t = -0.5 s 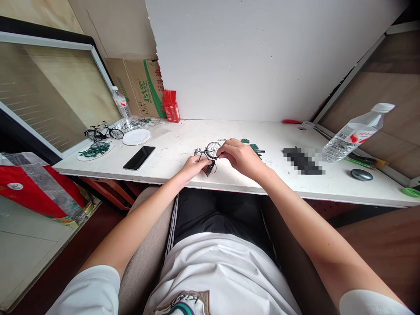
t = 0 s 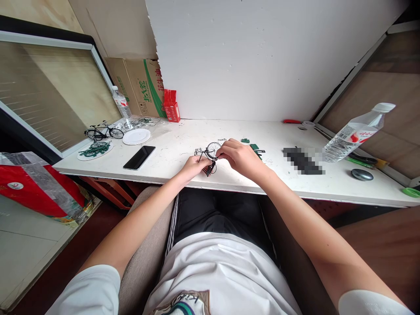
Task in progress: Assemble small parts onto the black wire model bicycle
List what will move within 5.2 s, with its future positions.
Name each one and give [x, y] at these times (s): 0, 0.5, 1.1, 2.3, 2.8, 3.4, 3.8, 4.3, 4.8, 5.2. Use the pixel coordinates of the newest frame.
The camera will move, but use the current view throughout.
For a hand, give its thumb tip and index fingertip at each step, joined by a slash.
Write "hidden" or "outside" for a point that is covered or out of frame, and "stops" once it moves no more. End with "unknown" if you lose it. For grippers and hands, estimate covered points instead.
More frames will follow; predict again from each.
black wire model bicycle: [209, 157] [209, 158] [209, 158] [209, 157] [206, 155] [203, 154] stops
right hand: [226, 153]/[217, 159] [222, 156]/[218, 161] [215, 158]/[224, 163] [216, 159]/[225, 163] [221, 160]/[223, 159] [218, 159]/[222, 157] [217, 158]/[222, 160] [217, 158]/[224, 162] [219, 159]/[222, 159] [217, 159]/[220, 157]

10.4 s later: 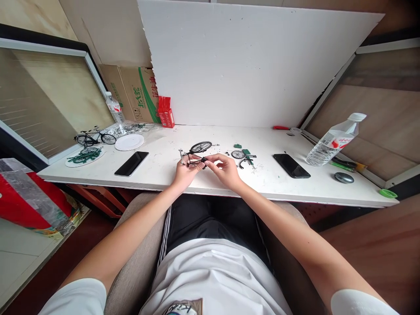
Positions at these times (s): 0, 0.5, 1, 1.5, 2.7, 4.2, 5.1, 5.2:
black wire model bicycle: [196, 155] [199, 155] [198, 156] [195, 157] [205, 160] stops
left hand: [206, 163]/[198, 160] [207, 164]/[202, 157] [207, 165]/[206, 161] [202, 160]/[202, 158] [210, 167]/[208, 163] stops
right hand: [206, 162]/[205, 160] [209, 162]/[207, 161] [207, 166]/[201, 163] [211, 160]/[209, 153] [228, 159]/[225, 159] [231, 154]/[229, 153] [214, 161]/[217, 161] [212, 163]/[214, 163]

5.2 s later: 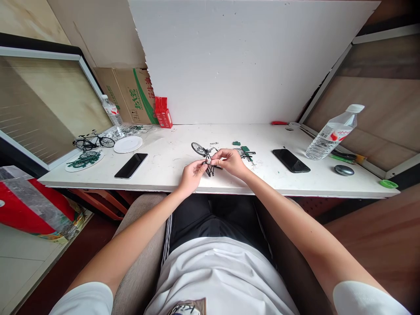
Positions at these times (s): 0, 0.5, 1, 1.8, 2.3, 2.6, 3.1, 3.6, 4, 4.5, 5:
right hand: [210, 161]/[213, 161] [208, 161]/[209, 162] [206, 162]/[209, 164] [206, 163]/[209, 165] [208, 159]/[209, 165] [225, 146]/[225, 151] unknown

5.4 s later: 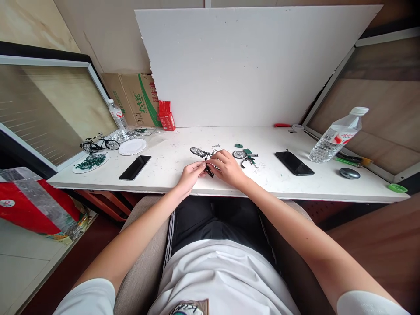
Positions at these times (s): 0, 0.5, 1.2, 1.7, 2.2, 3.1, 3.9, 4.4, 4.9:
small black screwdriver: hidden hidden hidden [220, 170] [223, 158] [219, 156] stops
left hand: [208, 163]/[209, 163] [207, 163]/[208, 163] [207, 163]/[208, 163] [202, 159]/[203, 160] stops
right hand: [209, 165]/[205, 165] [209, 166]/[203, 163] [212, 164]/[205, 164] [218, 165]/[219, 167] [223, 161]/[223, 163] [215, 157]/[214, 158] stops

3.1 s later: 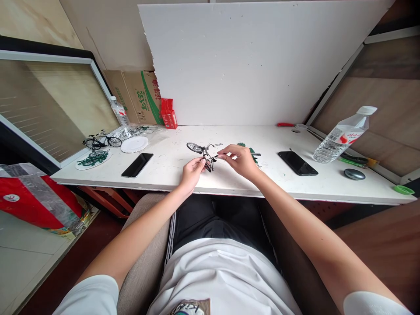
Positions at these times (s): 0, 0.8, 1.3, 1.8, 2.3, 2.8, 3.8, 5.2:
black wire model bicycle: [205, 155] [205, 154] [205, 154] [205, 154] [207, 155] [207, 155] [208, 156] [212, 160]
small black screwdriver: [222, 155] [221, 154] [221, 154] [221, 155] [218, 158] [216, 158] [216, 158] [216, 162]
left hand: [206, 159]/[206, 158] [207, 159]/[207, 159] [207, 160]/[207, 158] [207, 160]/[207, 158] [209, 162]/[208, 158] [210, 162]/[208, 158] [211, 164]/[210, 160] [212, 164]/[214, 163]
right hand: [218, 155]/[217, 156] [218, 155]/[218, 156] [218, 156]/[217, 157] [218, 156]/[216, 157] [218, 155]/[227, 166] [217, 161]/[222, 162] [216, 161]/[224, 164] [213, 166]/[211, 163]

